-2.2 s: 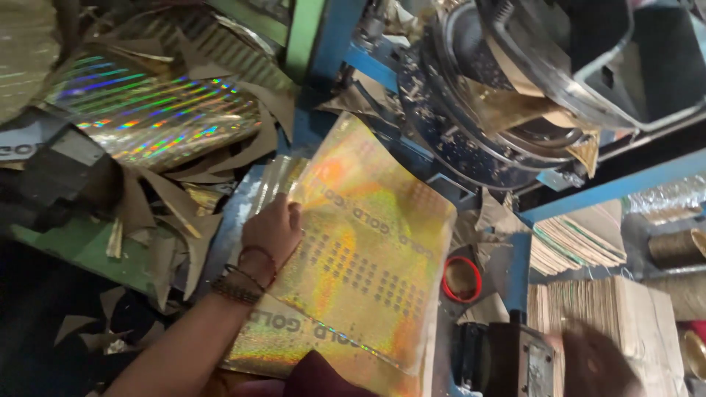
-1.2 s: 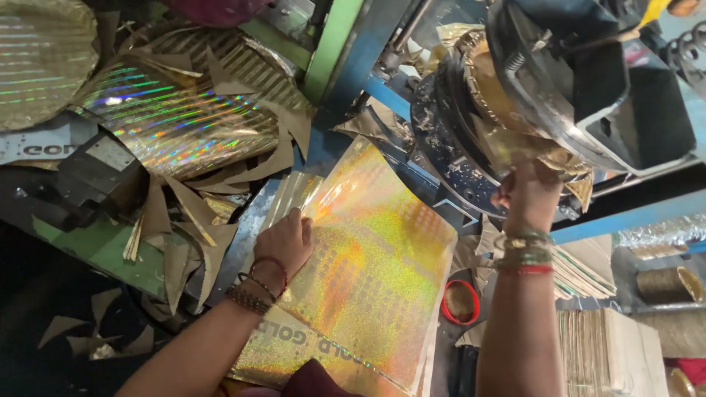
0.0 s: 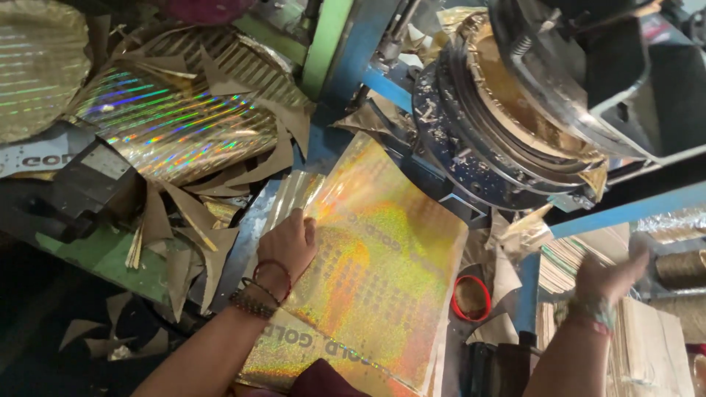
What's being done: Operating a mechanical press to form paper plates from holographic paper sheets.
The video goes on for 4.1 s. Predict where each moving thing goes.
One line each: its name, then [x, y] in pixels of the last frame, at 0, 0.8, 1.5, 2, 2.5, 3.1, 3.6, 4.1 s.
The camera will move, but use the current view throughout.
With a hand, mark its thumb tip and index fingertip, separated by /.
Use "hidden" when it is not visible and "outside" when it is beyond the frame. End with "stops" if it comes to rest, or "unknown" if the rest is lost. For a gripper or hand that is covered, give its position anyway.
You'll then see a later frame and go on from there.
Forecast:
gold paper plate: [516, 101] [516, 101] [400, 267] [377, 285] [359, 300] [359, 300] [359, 300] [364, 295]
gold holographic sheet / plate: [377, 259] [373, 268] [291, 234] [380, 265] [435, 281] [500, 118] [512, 101] hidden
small triangular paper offcut: [595, 179] [528, 268] hidden hidden hidden hidden hidden hidden
gold triangular paper offcut: [458, 20] [458, 20] [499, 119] hidden hidden [360, 288] [360, 288] [339, 269]
left hand: [312, 223]/[302, 224] [311, 225]/[301, 230] [273, 209]/[280, 211] [237, 231]/[240, 232] [292, 283]/[292, 266] [441, 87]/[436, 84] [484, 62]/[476, 66] [336, 222]/[362, 189]
right hand: [589, 256]/[640, 240] [582, 228]/[579, 225] [381, 353]/[376, 335] [453, 395]/[449, 366] outside/[511, 386] unknown

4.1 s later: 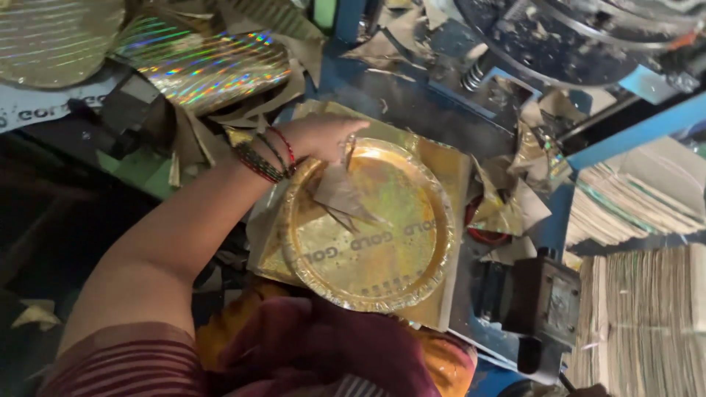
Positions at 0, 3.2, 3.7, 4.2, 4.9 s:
gold holographic sheet: [441, 176] [441, 176] [441, 176] [384, 247] [351, 185]
left hand: [342, 157]/[366, 124] [643, 277]/[617, 265] [443, 151]/[424, 143] [406, 178]/[400, 143] [394, 156]/[398, 144]

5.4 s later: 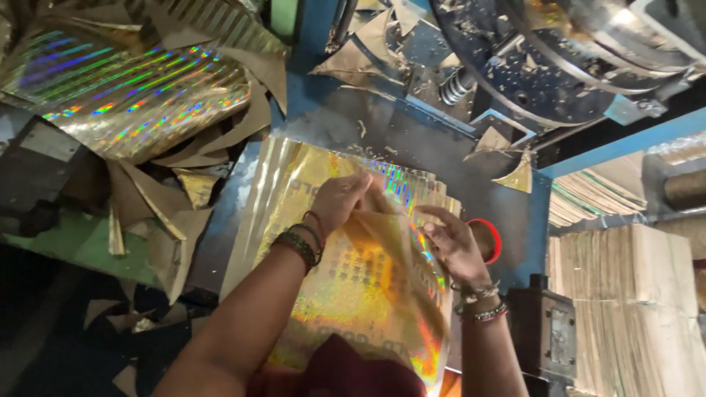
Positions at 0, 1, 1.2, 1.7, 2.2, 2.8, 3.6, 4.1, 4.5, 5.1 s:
gold holographic sheet: [359, 270] [337, 283] [331, 285] [310, 283] [291, 282] [300, 281] [305, 280] [299, 295] [304, 292] [290, 291]
left hand: [368, 178]/[373, 190] [367, 186]/[371, 174] [370, 186]/[362, 163] [369, 183]/[357, 157] [369, 197]/[352, 150] [371, 194]/[368, 176] [361, 193]/[362, 163] [362, 178]/[360, 159] [361, 184]/[358, 153] [363, 191]/[356, 148]
right hand: [423, 232]/[424, 208] [459, 227]/[437, 224] [457, 213]/[443, 198] [399, 247]/[402, 218] [434, 249]/[459, 203] [426, 229]/[445, 193] [414, 236]/[428, 209] [393, 292]/[409, 241] [393, 292]/[408, 244] [444, 262]/[478, 237]

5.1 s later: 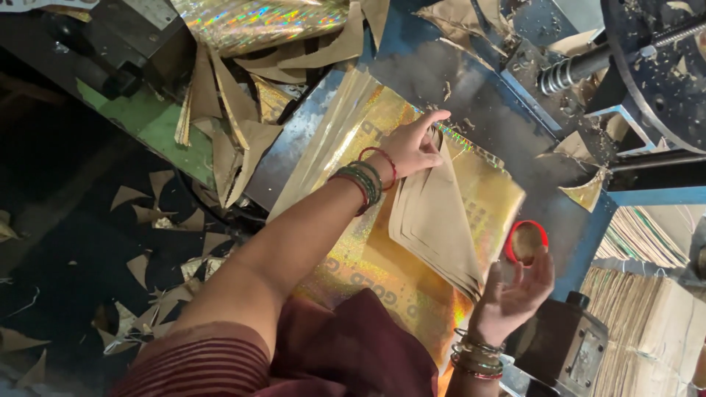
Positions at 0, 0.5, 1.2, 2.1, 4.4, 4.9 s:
gold holographic sheet / plate: hidden hidden hidden hidden [693, 78] [649, 110]
gold holographic sheet: [364, 237] [367, 236] [371, 231] outside [424, 212] [416, 200]
left hand: [438, 162]/[449, 115] [444, 167]/[425, 81] [454, 159]/[442, 94] outside [373, 148]/[361, 144] [377, 141]/[359, 139]
right hand: [499, 262]/[546, 252] [459, 262]/[482, 236] [459, 261]/[481, 236] [687, 394]/[702, 391] [595, 317]/[610, 309] [556, 180]/[573, 186]

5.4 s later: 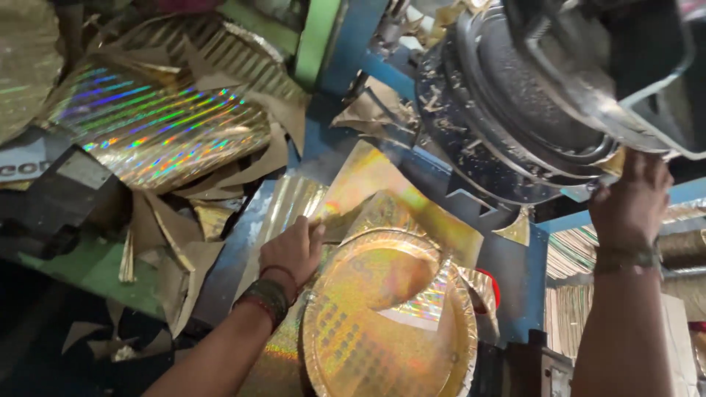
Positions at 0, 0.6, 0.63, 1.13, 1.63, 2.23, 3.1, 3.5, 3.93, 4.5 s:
gold holographic sheet / plate: [388, 320] [388, 320] [388, 320] [388, 320] [388, 320] [388, 320] [388, 320] [391, 357] outside outside
gold holographic sheet: [370, 193] [371, 205] [369, 203] [368, 247] [444, 334] [535, 125] [546, 108] stops
rainbow-striped triangular offcut: [421, 309] [421, 309] [421, 309] [421, 309] [421, 309] [421, 309] [421, 309] [419, 321] outside outside
small brown paper offcut: [612, 163] [539, 300] [539, 305] hidden hidden hidden hidden hidden hidden hidden
left hand: [322, 229]/[308, 229] [296, 220]/[293, 220] [293, 217]/[292, 216] [263, 243]/[266, 239] [300, 331]/[296, 321] [454, 94]/[447, 99] [461, 226]/[466, 219] [430, 273]/[436, 265] outside [556, 381]/[546, 370]
right hand: [605, 187]/[631, 146] [555, 310]/[587, 292] [556, 316]/[593, 297] [518, 383]/[532, 342] outside/[525, 396] unknown

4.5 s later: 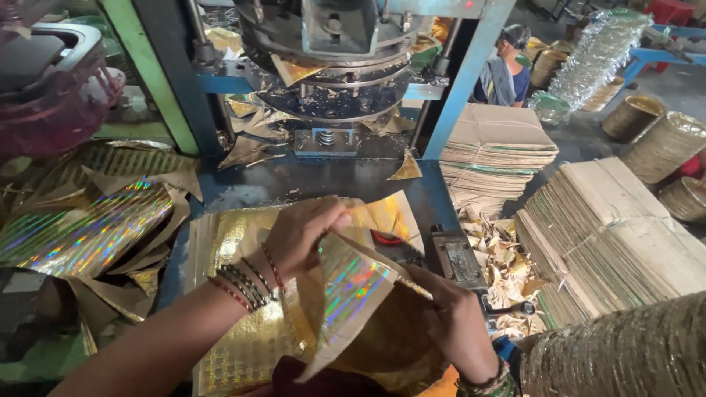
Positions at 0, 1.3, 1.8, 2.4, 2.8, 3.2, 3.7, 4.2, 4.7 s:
gold holographic sheet / plate: [381, 331] hidden outside hidden hidden hidden hidden hidden hidden
gold holographic sheet: [248, 320] [248, 320] [248, 320] [248, 320] [248, 320] [248, 320] [248, 320] [248, 320] [234, 263]
thin paper scrap: hidden hidden hidden hidden [273, 261] [248, 262] [433, 184] hidden hidden
left hand: [348, 223]/[338, 220] [486, 213]/[497, 175] [405, 242]/[409, 216] [296, 236]/[276, 212] [280, 230]/[279, 222] [275, 223]/[283, 216] [287, 214]/[285, 206] [290, 214]/[294, 216] [282, 216]/[295, 223]

